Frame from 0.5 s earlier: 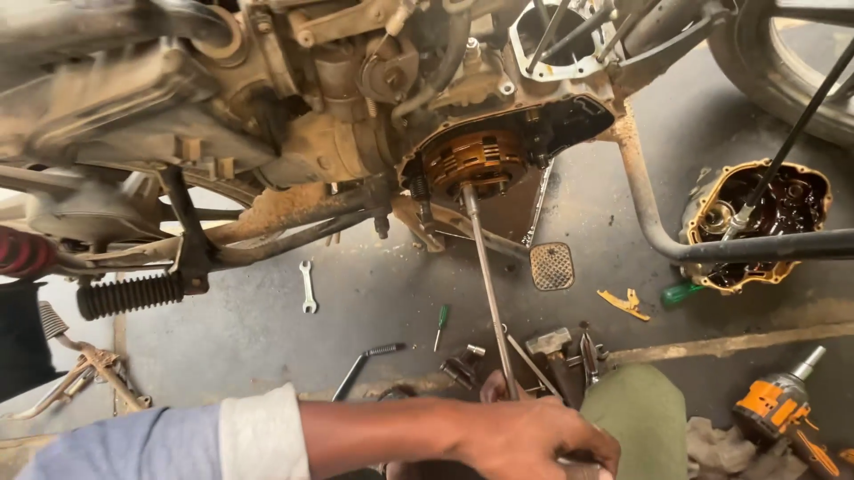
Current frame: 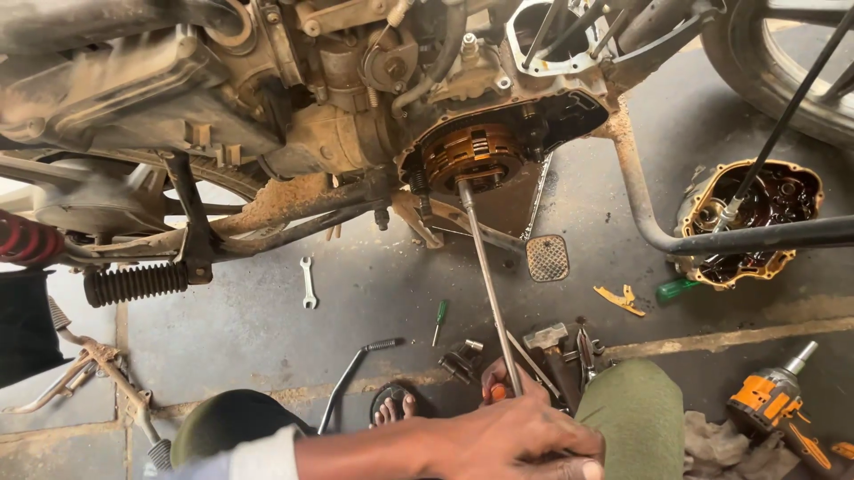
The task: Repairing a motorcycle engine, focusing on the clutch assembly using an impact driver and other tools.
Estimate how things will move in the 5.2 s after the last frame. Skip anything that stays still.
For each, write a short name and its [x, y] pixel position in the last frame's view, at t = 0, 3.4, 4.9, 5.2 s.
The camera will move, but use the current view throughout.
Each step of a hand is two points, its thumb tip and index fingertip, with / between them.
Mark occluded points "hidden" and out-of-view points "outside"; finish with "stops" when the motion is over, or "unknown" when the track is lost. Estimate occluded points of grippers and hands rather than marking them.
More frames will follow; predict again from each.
long metal T-handle socket wrench: [492, 299] [523, 331] [560, 421] [562, 432]
left hand: [593, 468]/[567, 471] outside outside/[558, 428] outside/[557, 428]
right hand: [478, 475]/[479, 470] [546, 459]/[543, 386] outside/[557, 441] outside/[561, 446]

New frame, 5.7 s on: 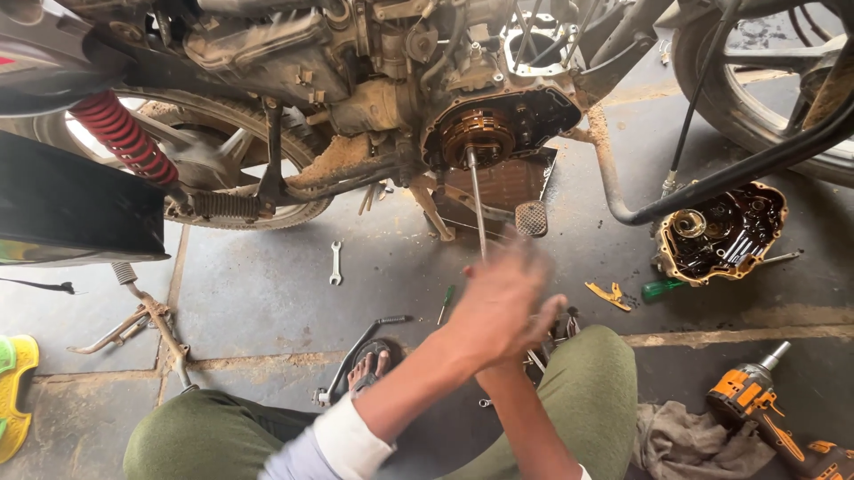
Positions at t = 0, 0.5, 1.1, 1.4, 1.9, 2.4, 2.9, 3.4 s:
long metal T-handle socket wrench: [482, 240] [480, 228] [481, 222] [483, 213] [473, 230] [473, 229] [475, 246] [479, 255]
left hand: [562, 311]/[536, 261] [538, 317]/[532, 321] [536, 303]/[526, 308] [556, 295]/[512, 313] [531, 307]/[498, 328] [483, 291]/[462, 318] [440, 294]/[443, 330] [488, 271]/[491, 279]
right hand: [510, 287]/[481, 266] [480, 300]/[471, 290] [481, 296]/[469, 288] [485, 289]/[469, 288] [465, 314]/[467, 311] [469, 314]/[481, 297] [490, 322]/[500, 299] [503, 344]/[509, 308]

